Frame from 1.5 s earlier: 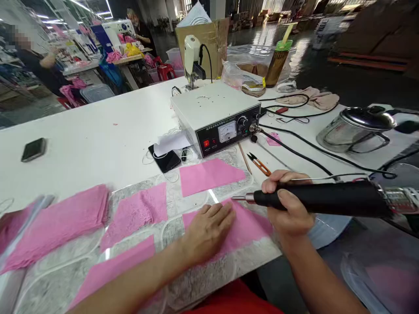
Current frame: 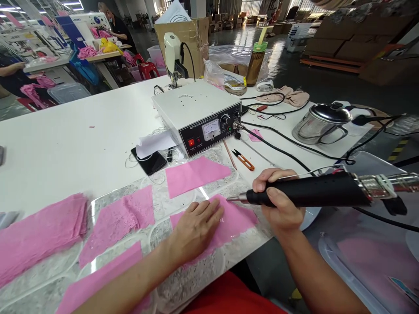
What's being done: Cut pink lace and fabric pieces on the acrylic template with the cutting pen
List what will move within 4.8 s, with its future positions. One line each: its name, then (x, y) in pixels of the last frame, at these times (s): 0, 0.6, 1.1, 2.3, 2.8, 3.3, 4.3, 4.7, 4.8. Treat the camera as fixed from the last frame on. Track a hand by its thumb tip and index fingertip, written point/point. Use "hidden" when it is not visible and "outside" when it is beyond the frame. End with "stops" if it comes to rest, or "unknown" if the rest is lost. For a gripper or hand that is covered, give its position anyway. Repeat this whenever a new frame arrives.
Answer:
black cutting pen: (311, 192) (335, 204) (364, 208) (393, 220) (330, 219) (281, 218) stops
pink lace and fabric panel: (226, 225) (226, 225) (226, 225) (226, 225) (214, 225) (128, 306) outside outside outside
pink lace and fabric panel: (100, 279) (100, 279) (100, 279) (100, 279) (100, 279) (100, 279) (122, 288) (131, 292) (133, 293)
left hand: (213, 220)/(223, 209) (212, 221)/(224, 210) (211, 220)/(225, 210) (210, 217)/(226, 211) (244, 219)/(246, 220) outside/(100, 298) outside outside outside
right hand: (271, 189)/(275, 183) (294, 198)/(294, 191) (315, 200)/(314, 195) (343, 206)/(347, 197) unknown

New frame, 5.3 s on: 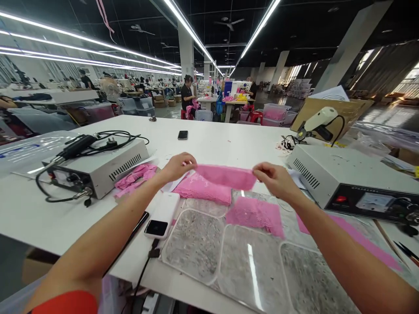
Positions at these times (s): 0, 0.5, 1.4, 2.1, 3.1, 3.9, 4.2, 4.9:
pink lace and fabric panel: (224, 176) (207, 182) stops
pink lace piece: (255, 215) (255, 215) (259, 210) (262, 209) (271, 213) (306, 219) (264, 223) (247, 266)
left hand: (196, 167)/(195, 170) (202, 195)/(202, 198) (241, 218)/(235, 217) (261, 226)/(253, 219) (242, 215)/(247, 214) (277, 219)/(274, 226) (238, 221)/(236, 228) (220, 244)/(223, 241)
right hand: (253, 173)/(253, 178) (256, 204)/(252, 203) (280, 220)/(278, 223) (276, 221)/(274, 224) (295, 201)/(293, 205) (324, 201)/(315, 202) (303, 242)/(287, 237) (281, 262)/(268, 261)

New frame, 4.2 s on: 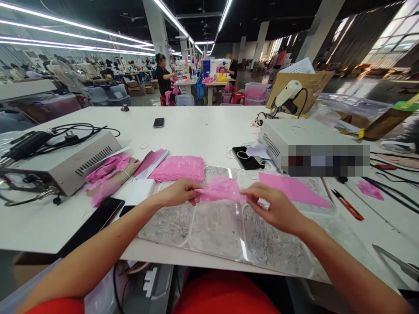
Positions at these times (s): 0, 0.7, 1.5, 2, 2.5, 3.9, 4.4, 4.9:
pink lace piece: (219, 191) (210, 227) (217, 217) stops
pink lace piece: (211, 185) (211, 185) (250, 184) (273, 183) (312, 224) (287, 216) (283, 215) (296, 225)
left hand: (201, 194)/(201, 200) (189, 216)/(194, 213) (201, 197)/(201, 194) (241, 200)/(243, 201) (279, 229)/(280, 234) (271, 245)/(282, 242) (275, 244)/(283, 244) (264, 234)/(278, 237)
right hand: (250, 200)/(239, 198) (239, 220)/(231, 221) (206, 177)/(205, 180) (291, 181)/(292, 188) (334, 241)/(325, 240) (292, 237)/(296, 244) (298, 239)/(299, 243) (322, 258)/(338, 274)

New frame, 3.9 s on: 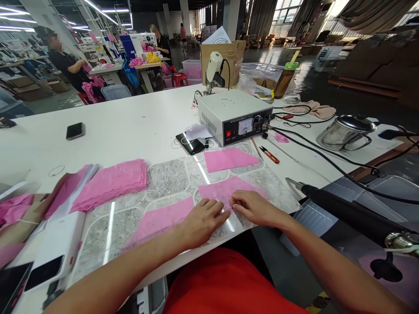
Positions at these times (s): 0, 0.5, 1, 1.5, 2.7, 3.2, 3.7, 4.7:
pink lace piece: (226, 191) (223, 192) (233, 196) (233, 198) (237, 198) stops
left hand: (221, 221)/(229, 214) (223, 220)/(230, 215) (213, 216)/(224, 212) (197, 222)/(211, 218) (207, 171)/(209, 172) (208, 166)/(210, 172) (209, 171)/(209, 175) (208, 170)/(208, 173)
right hand: (235, 206)/(238, 211) (238, 205)/(239, 209) (254, 214)/(265, 220) (263, 200)/(263, 201) (236, 158)/(233, 159) stops

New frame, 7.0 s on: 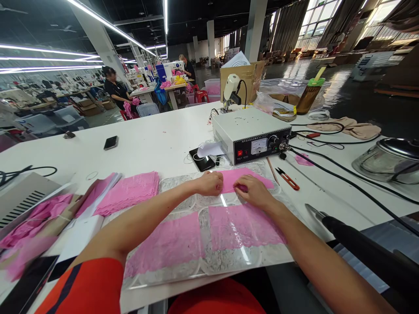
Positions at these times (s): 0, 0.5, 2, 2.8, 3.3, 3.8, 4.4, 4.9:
left hand: (217, 191)/(215, 193) (218, 192)/(217, 193) (217, 190)/(214, 191) (219, 186)/(217, 187) (219, 187)/(214, 186) (220, 184)/(216, 185) (222, 181)/(219, 184) (218, 191)/(220, 191)
right hand: (237, 187)/(234, 189) (237, 187)/(234, 188) (238, 186)/(235, 187) (234, 186)/(233, 189) (235, 186)/(233, 191) (235, 185)/(235, 189) (236, 185)/(236, 187) (265, 184)/(258, 183)

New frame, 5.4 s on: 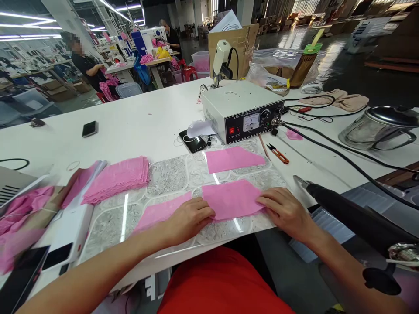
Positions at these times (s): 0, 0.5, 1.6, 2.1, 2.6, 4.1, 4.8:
plain pink fabric piece: (232, 199) (235, 199) (230, 194) (215, 197) (167, 211) (170, 223) (164, 223)
left hand: (213, 216)/(214, 221) (205, 214)/(212, 218) (205, 210)/(204, 218) (199, 216)/(200, 221) (148, 208)/(148, 223) (140, 232)/(143, 239) (140, 240)/(153, 226)
right hand: (268, 202)/(255, 203) (276, 207)/(258, 201) (230, 210)/(224, 206) (237, 180)/(229, 181) (138, 241)/(136, 243) (196, 196)/(196, 201) (190, 226)/(183, 228)

